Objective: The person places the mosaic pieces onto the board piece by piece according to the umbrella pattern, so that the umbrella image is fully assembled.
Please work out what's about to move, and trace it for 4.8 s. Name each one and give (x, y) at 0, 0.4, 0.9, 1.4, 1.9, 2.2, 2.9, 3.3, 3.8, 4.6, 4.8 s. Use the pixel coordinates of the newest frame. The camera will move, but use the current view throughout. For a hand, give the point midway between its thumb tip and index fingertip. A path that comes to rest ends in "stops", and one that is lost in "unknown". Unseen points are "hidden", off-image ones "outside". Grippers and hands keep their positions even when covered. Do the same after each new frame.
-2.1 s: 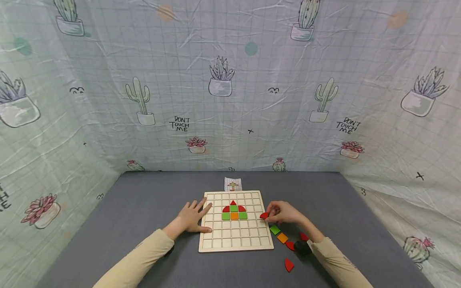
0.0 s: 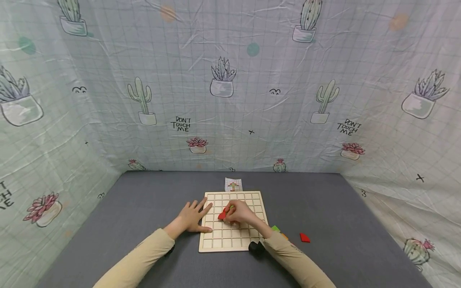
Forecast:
right hand: (223, 218) (220, 218) (220, 218) (218, 217) (216, 218) (217, 216) (243, 210) (259, 215) (279, 233) (301, 243) (302, 241)

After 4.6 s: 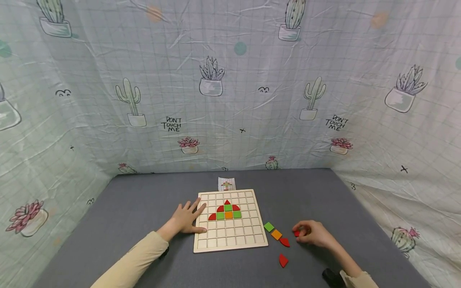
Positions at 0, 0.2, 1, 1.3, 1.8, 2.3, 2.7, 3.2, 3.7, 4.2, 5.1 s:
red quarter-circle tile: (297, 234) (297, 233) (297, 232) (296, 231) (293, 225) (278, 214) (266, 208) (255, 209) (248, 211) (245, 213) (245, 213)
right hand: (293, 237) (294, 236) (294, 235) (294, 233) (290, 227) (275, 217) (263, 211) (252, 212) (245, 214) stops

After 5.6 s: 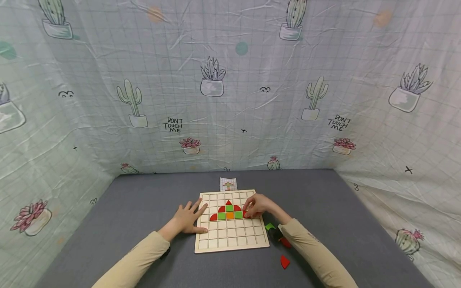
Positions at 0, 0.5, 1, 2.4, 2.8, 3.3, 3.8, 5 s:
green square tile: (269, 227) (269, 227) (269, 227) (270, 228) (272, 221) (271, 220) (261, 216) (234, 221)
right hand: (243, 215) (244, 215) (247, 211) (270, 228) (273, 222) (273, 222) (263, 219) (236, 224)

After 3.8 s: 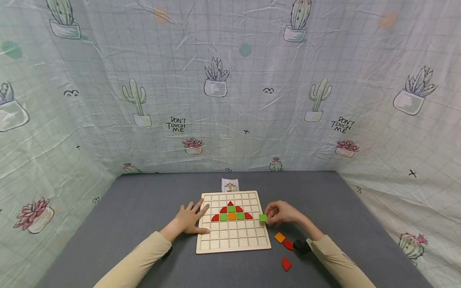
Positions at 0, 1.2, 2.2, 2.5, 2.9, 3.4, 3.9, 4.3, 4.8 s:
green square tile: (263, 218) (236, 222) (232, 224) stops
right hand: (265, 220) (238, 225) (233, 226) (234, 225) (235, 225) (243, 221) (267, 227) (279, 235) (280, 236)

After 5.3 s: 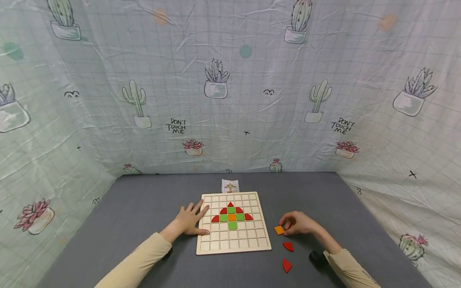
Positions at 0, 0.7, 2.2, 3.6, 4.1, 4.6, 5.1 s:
orange square tile: (279, 230) (280, 229) (242, 231) (233, 233) stops
right hand: (282, 231) (282, 231) (245, 234) (236, 236) (237, 235) (257, 231) (276, 240)

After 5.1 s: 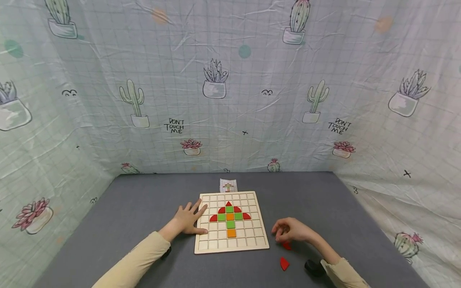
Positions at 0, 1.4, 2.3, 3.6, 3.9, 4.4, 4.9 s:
red quarter-circle tile: (286, 246) (283, 240) (279, 234) (255, 230) (246, 232) (237, 238) (234, 243)
right hand: (274, 238) (284, 244) (276, 236) (250, 233) (243, 234) (235, 238) (235, 243)

